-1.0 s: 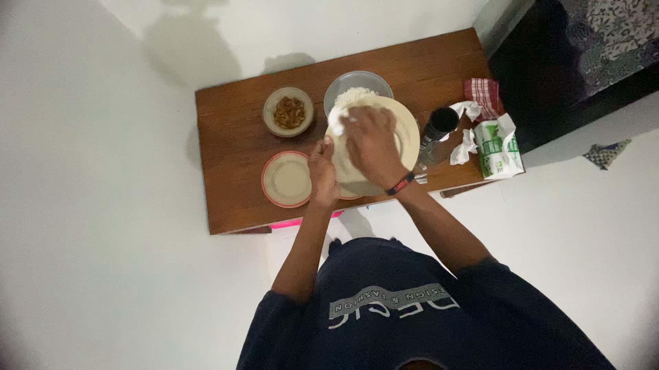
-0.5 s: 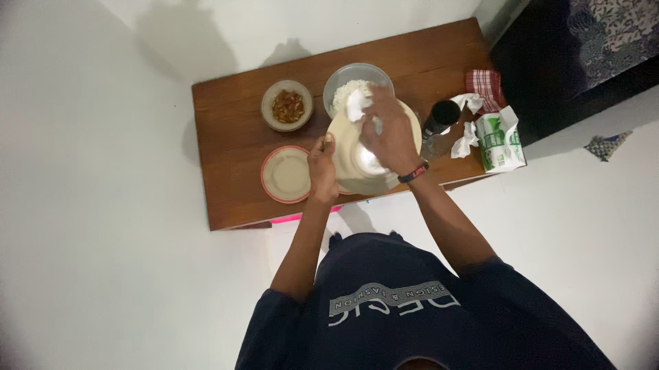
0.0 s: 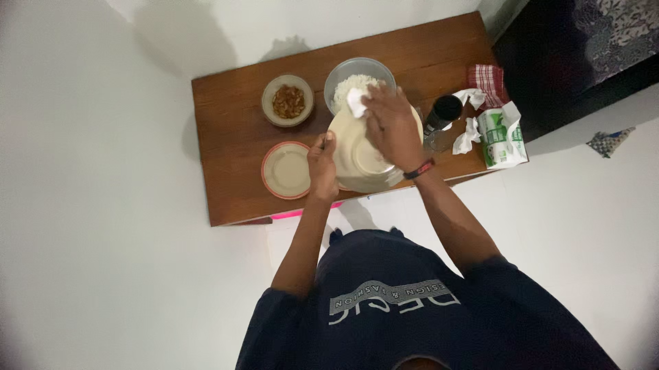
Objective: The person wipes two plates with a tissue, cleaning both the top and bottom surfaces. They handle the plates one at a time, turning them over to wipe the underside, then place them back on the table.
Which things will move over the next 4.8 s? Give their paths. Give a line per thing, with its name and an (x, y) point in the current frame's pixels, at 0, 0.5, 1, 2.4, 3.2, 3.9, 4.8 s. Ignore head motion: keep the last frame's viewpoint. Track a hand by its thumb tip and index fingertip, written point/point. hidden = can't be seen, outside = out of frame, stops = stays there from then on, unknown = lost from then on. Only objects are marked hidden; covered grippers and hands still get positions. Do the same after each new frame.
cream plate with orange rim: (375, 144) (378, 142) (358, 130) (363, 134) (356, 131) (361, 136) (366, 138)
crumpled white tissue: (357, 102) (347, 112) (395, 99) (370, 114) (360, 146) (398, 93) (374, 101)
left hand: (330, 132)/(340, 137) (332, 132)/(343, 136) (311, 132)/(327, 121) (317, 134)/(329, 127) (309, 134)/(320, 128) (315, 135)/(326, 129) (323, 133)/(333, 129)
right hand: (371, 116)/(364, 100) (357, 134)/(345, 113) (398, 118)/(394, 97) (376, 133)/(371, 117) (370, 161)/(360, 150) (399, 109)/(397, 95) (390, 120)/(382, 95)

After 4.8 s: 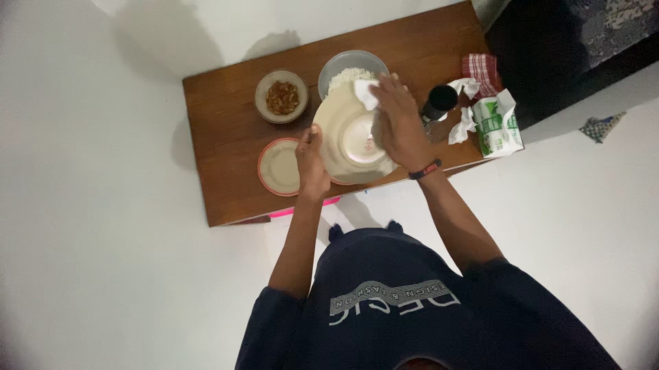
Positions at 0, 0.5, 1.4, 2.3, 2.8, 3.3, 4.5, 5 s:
cream plate with orange rim: (359, 132) (367, 119) (361, 130) (372, 143) (335, 133) (339, 155) (347, 171) (348, 173)
crumpled white tissue: (366, 94) (333, 138) (409, 96) (418, 108) (392, 142) (384, 156) (383, 177) (383, 180)
left hand: (315, 128)/(325, 123) (314, 129)/(329, 121) (313, 130)/(326, 126) (325, 139)/(337, 125) (294, 143)/(302, 128) (314, 159)/(312, 146) (325, 175)/(318, 163) (328, 175)/(318, 164)
right hand: (382, 112)/(373, 87) (333, 159)/(325, 140) (416, 109)/(411, 99) (409, 110)/(413, 107) (395, 118)/(384, 117) (371, 150)/(371, 148) (374, 175)/(377, 171) (374, 177)/(378, 173)

